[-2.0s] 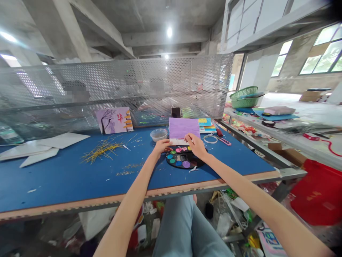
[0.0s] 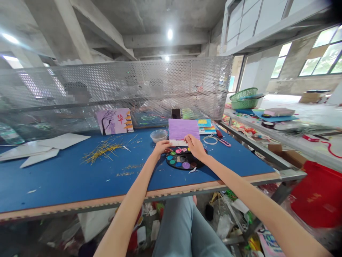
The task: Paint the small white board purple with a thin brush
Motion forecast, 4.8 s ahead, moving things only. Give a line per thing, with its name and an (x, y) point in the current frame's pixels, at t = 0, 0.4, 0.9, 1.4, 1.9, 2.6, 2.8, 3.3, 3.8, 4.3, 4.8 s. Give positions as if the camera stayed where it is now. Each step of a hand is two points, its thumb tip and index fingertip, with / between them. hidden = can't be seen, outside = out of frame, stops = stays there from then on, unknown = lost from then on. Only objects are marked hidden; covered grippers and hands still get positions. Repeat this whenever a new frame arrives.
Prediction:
thin red paintbrush: (188, 140) (187, 140) (182, 140) (181, 140) (183, 140) (186, 141) (184, 140) (191, 138) (194, 133) (188, 154) (188, 153)
right hand: (187, 136)/(184, 142) (186, 136)/(183, 141) (185, 136)/(182, 142) (185, 135)/(182, 141) (185, 135)/(182, 141) (186, 135)/(183, 141) (186, 135)/(183, 141) (188, 133)/(187, 140) (201, 126)/(195, 134) (184, 135)/(190, 150) (184, 135)/(190, 148)

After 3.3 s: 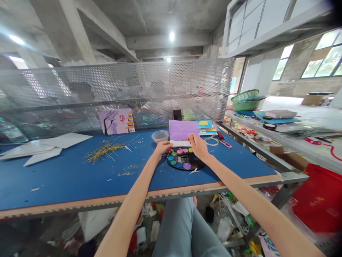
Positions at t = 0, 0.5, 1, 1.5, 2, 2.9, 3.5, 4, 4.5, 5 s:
thin red paintbrush: (192, 139) (196, 134) (189, 154) (189, 154) (186, 141) (182, 141) stops
right hand: (190, 134)/(188, 141) (202, 127)/(196, 135) (185, 136)/(191, 151) (185, 136)/(191, 149) (186, 135)/(183, 140) (185, 137)/(181, 141) stops

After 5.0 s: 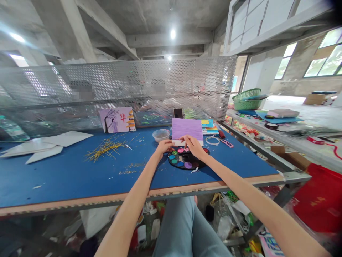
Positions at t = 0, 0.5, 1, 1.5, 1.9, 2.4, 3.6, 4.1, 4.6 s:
thin red paintbrush: (182, 139) (182, 140) (183, 140) (185, 140) (188, 140) (196, 132) (192, 152) (192, 153) (187, 142)
right hand: (185, 136)/(180, 140) (185, 136)/(181, 140) (186, 136)/(182, 140) (186, 136)/(183, 141) (187, 135)/(184, 141) (206, 124)/(198, 132) (189, 134)/(193, 149) (190, 133)/(193, 149) (184, 138)/(180, 142)

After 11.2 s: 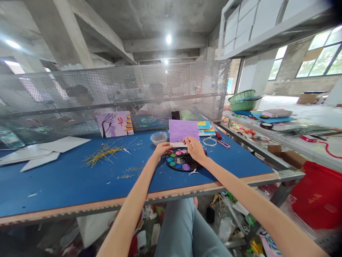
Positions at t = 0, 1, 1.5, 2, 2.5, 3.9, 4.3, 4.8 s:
thin red paintbrush: (189, 142) (182, 133) (158, 136) (181, 130) (189, 155) (190, 154) (193, 141) (191, 142)
right hand: (185, 138)/(182, 144) (181, 130)/(176, 132) (153, 137)/(157, 143) (188, 120)/(184, 129) (186, 138)/(190, 151) (188, 137)/(191, 150) (189, 136)/(186, 141) (188, 139)/(184, 143)

